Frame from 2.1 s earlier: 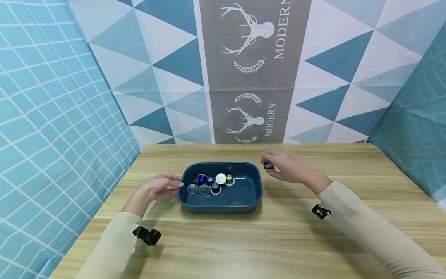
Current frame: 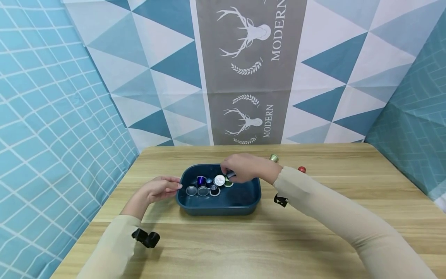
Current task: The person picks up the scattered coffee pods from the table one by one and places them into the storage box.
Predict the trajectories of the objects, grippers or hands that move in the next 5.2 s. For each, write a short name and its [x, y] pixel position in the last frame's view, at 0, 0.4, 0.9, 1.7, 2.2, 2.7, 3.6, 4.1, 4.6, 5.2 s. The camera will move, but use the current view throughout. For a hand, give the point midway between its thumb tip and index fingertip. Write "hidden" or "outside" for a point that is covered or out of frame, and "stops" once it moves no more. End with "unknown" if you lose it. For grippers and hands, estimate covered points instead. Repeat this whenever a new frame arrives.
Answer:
black coffee pod: [231, 175] [226, 177] hidden hidden [225, 190] stops
right hand: [224, 178] [221, 181] [220, 185] [221, 192] [219, 189] [222, 183] [249, 176] [280, 171] [294, 169] [295, 172]

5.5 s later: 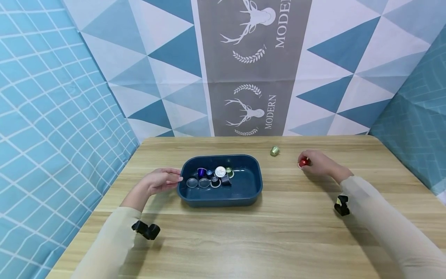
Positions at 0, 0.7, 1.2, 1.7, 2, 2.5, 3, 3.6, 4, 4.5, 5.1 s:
red coffee pod: [305, 162] [304, 166] [301, 167] [296, 167] [291, 166] [284, 166] [277, 166] [266, 168] [258, 169] [244, 167] [224, 166]
right hand: [298, 166] [298, 170] [296, 171] [291, 171] [286, 171] [278, 171] [271, 171] [260, 173] [251, 174] [238, 173] [221, 170]

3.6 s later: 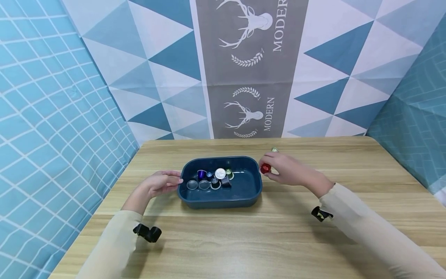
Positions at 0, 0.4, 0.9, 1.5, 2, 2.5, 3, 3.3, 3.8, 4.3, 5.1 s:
red coffee pod: [266, 168] [257, 169] [243, 168] [224, 167] [218, 176] stops
right hand: [259, 173] [251, 175] [238, 173] [221, 171] [214, 175] [221, 170] [233, 162] [243, 155] [260, 150] [267, 151] [268, 157]

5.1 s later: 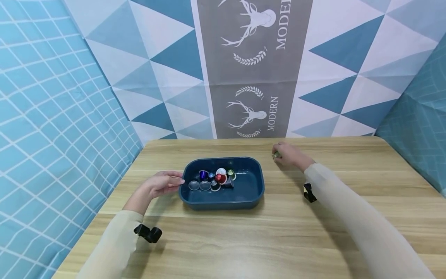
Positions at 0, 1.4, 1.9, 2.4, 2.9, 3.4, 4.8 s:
light green coffee pod: [277, 155] [272, 164] [274, 163] [269, 167] [258, 168] [248, 170] hidden
right hand: [271, 158] [264, 168] [267, 168] [265, 172] [253, 175] [244, 177] [231, 177]

